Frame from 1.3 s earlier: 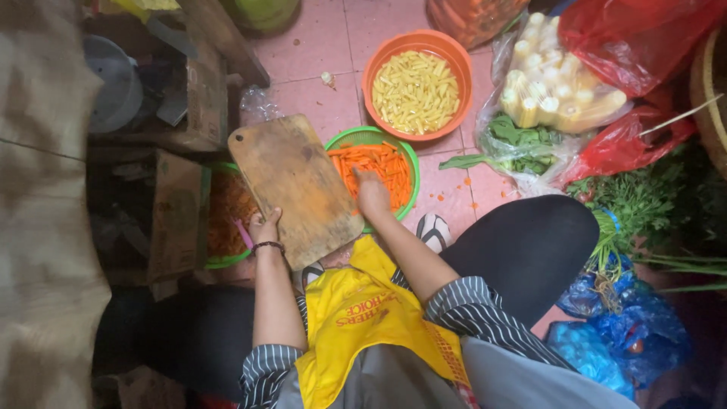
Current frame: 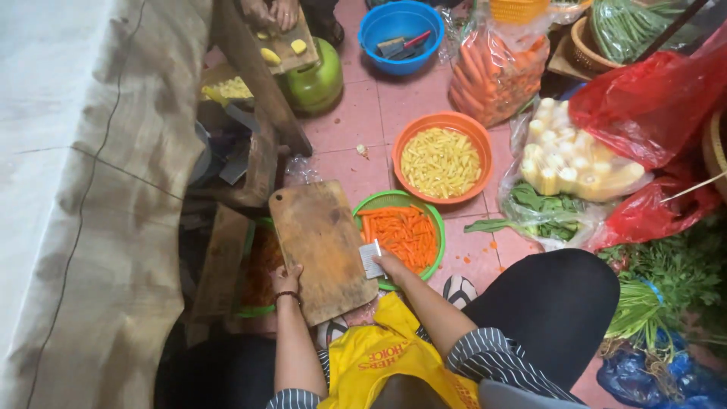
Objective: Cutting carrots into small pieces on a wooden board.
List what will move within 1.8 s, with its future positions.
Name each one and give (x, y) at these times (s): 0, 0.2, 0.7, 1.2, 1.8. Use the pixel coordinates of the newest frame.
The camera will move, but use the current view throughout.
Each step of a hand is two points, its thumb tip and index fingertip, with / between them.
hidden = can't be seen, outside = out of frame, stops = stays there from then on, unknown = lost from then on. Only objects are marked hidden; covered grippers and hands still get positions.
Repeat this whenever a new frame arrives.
wooden cutting board: (323, 250) (323, 253) (370, 236) (368, 244) (364, 226)
small cleaver knife: (371, 259) (372, 254) (381, 252) (409, 235) (402, 237)
whole peeled carrot: hidden hidden (362, 231) (375, 243) (377, 259)
left hand: (301, 262)/(295, 264) (302, 264)/(296, 265) (353, 260)/(353, 259) (361, 271)/(344, 267) (392, 256)/(392, 238)
right hand: (371, 255)/(364, 249) (373, 251)/(367, 253) (381, 250)/(377, 242) (410, 238)/(417, 238) (406, 246)/(411, 241)

